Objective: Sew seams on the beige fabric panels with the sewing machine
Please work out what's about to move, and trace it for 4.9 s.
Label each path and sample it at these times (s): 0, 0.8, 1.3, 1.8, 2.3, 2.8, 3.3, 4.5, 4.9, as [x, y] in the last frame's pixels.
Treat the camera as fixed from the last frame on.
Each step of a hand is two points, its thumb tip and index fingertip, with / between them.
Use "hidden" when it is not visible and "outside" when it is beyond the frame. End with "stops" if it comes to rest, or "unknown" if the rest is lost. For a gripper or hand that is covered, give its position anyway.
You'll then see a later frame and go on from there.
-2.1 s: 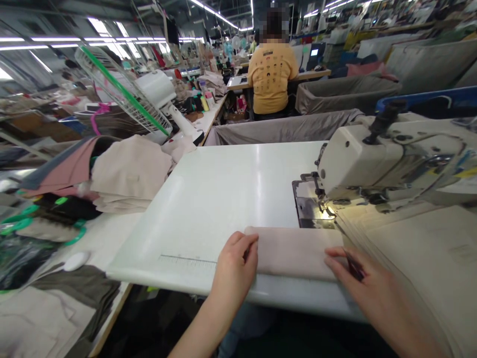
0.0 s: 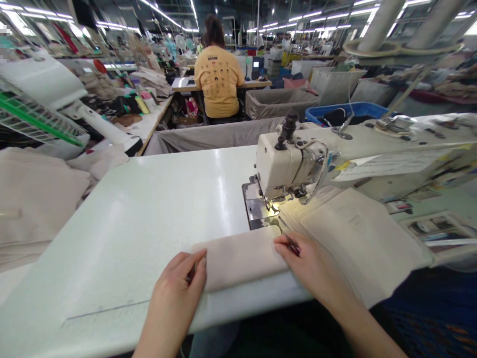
beige fabric panel: [238, 258] [240, 258] [240, 258] [241, 251] [256, 219] [258, 214] [257, 212] [250, 188] [250, 189]
small dark thread snips: [291, 244] [290, 242] [289, 242] [287, 253] [278, 252] [277, 245] [275, 240] [273, 232] [275, 235]
left hand: [205, 259]/[209, 255] [201, 262]/[208, 255] [202, 261]/[209, 255] [202, 248]/[210, 244] [257, 207]/[258, 195] [260, 202]/[264, 191] unknown
right hand: [279, 245]/[274, 247] [278, 244]/[273, 242] [278, 244]/[273, 244] [277, 251]/[273, 246] [271, 249]/[270, 246] [272, 244]/[271, 241] [271, 239]/[271, 240] [273, 230]/[266, 221] [273, 235]/[265, 226]

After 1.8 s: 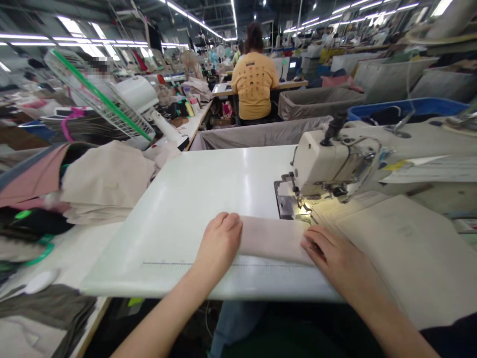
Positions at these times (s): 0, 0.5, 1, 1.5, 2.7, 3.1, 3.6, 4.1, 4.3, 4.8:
beige fabric panel: [271, 239] [287, 213] [289, 208] [288, 206] [284, 183] [283, 183] [283, 182] [266, 226] [266, 225] [264, 216]
small dark thread snips: [317, 249] [308, 246] [307, 240] [305, 235] [304, 226] [305, 230] [306, 230] [313, 236] [312, 241] [310, 236]
left hand: [237, 229]/[243, 228] [288, 201]/[289, 191] [291, 197]/[295, 188] unknown
right hand: [307, 244]/[302, 240] [301, 242]/[300, 239] [302, 238]/[301, 235] [301, 233]/[301, 234] [304, 224]/[296, 216] [304, 229]/[296, 220] [303, 229]/[295, 220] [313, 236]/[303, 226] [314, 243]/[303, 232] [310, 236]/[301, 228]

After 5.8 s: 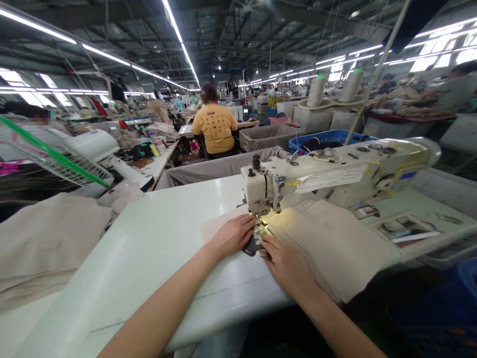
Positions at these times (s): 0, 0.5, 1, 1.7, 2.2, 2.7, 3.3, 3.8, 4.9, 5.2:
beige fabric panel: [225, 221] [225, 222] [224, 265] [239, 254] [240, 255] [240, 255] [238, 254] [229, 246] [230, 240] [232, 239]
small dark thread snips: [266, 255] [267, 255] [275, 251] [278, 265] [273, 245] [273, 252] [272, 258] [273, 260] [272, 252] [274, 255]
left hand: [254, 230]/[261, 223] [252, 231]/[258, 221] [238, 246]/[249, 244] [214, 244]/[212, 243] [214, 247]/[210, 247] [225, 256]/[210, 249] [225, 257]/[208, 250] [264, 250]/[264, 236] [262, 241]/[263, 229] [263, 257]/[267, 251]
right hand: [266, 253]/[258, 243] [267, 252]/[260, 244] [273, 249]/[265, 242] [274, 263]/[263, 261] [261, 250]/[266, 241] [265, 264]/[264, 242] [268, 266]/[264, 250] [274, 260]/[265, 259] [274, 251]/[263, 248] [275, 255]/[264, 249]

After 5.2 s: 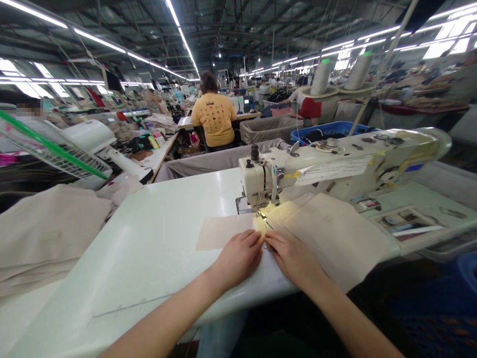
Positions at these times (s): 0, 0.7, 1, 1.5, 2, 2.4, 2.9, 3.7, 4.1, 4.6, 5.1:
beige fabric panel: [230, 232] [229, 221] [228, 212] [225, 211] [260, 261] [261, 259] [256, 235] [252, 233] [242, 232] hidden hidden
small dark thread snips: [271, 248] [265, 235] [264, 232] [266, 242] [274, 253] [271, 251] [270, 234] [276, 253] [275, 252] [332, 250] [338, 254]
left hand: [260, 249]/[264, 243] [258, 236]/[258, 239] [256, 226]/[257, 228] [253, 225]/[258, 218] [260, 253]/[263, 256] [261, 251]/[264, 250] unknown
right hand: [273, 247]/[262, 242] [267, 234]/[258, 233] [265, 231]/[257, 229] [266, 240]/[257, 233] [270, 249]/[262, 245] [272, 249]/[263, 246] [268, 231]/[261, 231] [276, 251]/[268, 242] [276, 253]/[267, 243] [317, 244]/[320, 248] [322, 245]/[329, 259]

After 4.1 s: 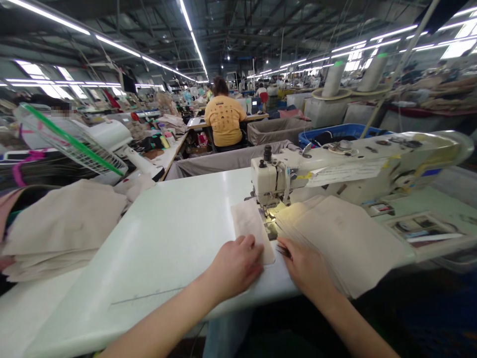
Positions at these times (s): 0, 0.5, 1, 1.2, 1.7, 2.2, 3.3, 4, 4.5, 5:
beige fabric panel: [343, 239] [339, 232] [338, 233] [337, 235] [267, 263] [253, 246] [249, 256] [250, 258] [250, 258] [247, 253]
small dark thread snips: [284, 252] [343, 252] [349, 257] [344, 257] [300, 269] [297, 249] [292, 255] [293, 256] [293, 256] [290, 251]
left hand: [257, 261]/[260, 246] [248, 220]/[249, 211] [248, 223]/[249, 216] [263, 237]/[272, 222] [237, 283]/[257, 265] [225, 244]/[229, 253] [220, 262]/[227, 257] [219, 263]/[227, 258] [219, 261]/[227, 258] [221, 257]/[226, 258]
right hand: [284, 253]/[275, 242] [327, 246]/[330, 250] [332, 247]/[339, 262] [329, 248]/[327, 254] [283, 262]/[283, 272] [278, 258]/[285, 239] [275, 253]/[274, 254] [276, 255]/[275, 255] [276, 256]/[276, 255] [277, 249]/[274, 252]

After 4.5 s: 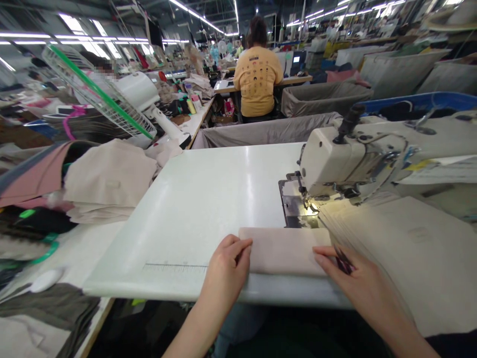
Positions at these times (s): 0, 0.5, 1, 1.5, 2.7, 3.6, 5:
beige fabric panel: [285, 251] [281, 246] [281, 246] [283, 247] [294, 209] [293, 199] [289, 181]
small dark thread snips: [342, 262] [340, 256] [338, 253] [334, 258] [316, 248] [316, 249] [314, 232]
left hand: [248, 247]/[256, 244] [251, 243]/[254, 242] [251, 243]/[254, 240] [251, 240]/[253, 238] [297, 197]/[297, 188] [303, 231]/[307, 229] [297, 212]/[308, 207]
right hand: [318, 256]/[314, 252] [322, 249]/[314, 250] [321, 246]/[314, 249] [321, 250]/[319, 251] [307, 243]/[309, 237] [312, 245]/[307, 234] [313, 235]/[305, 220]

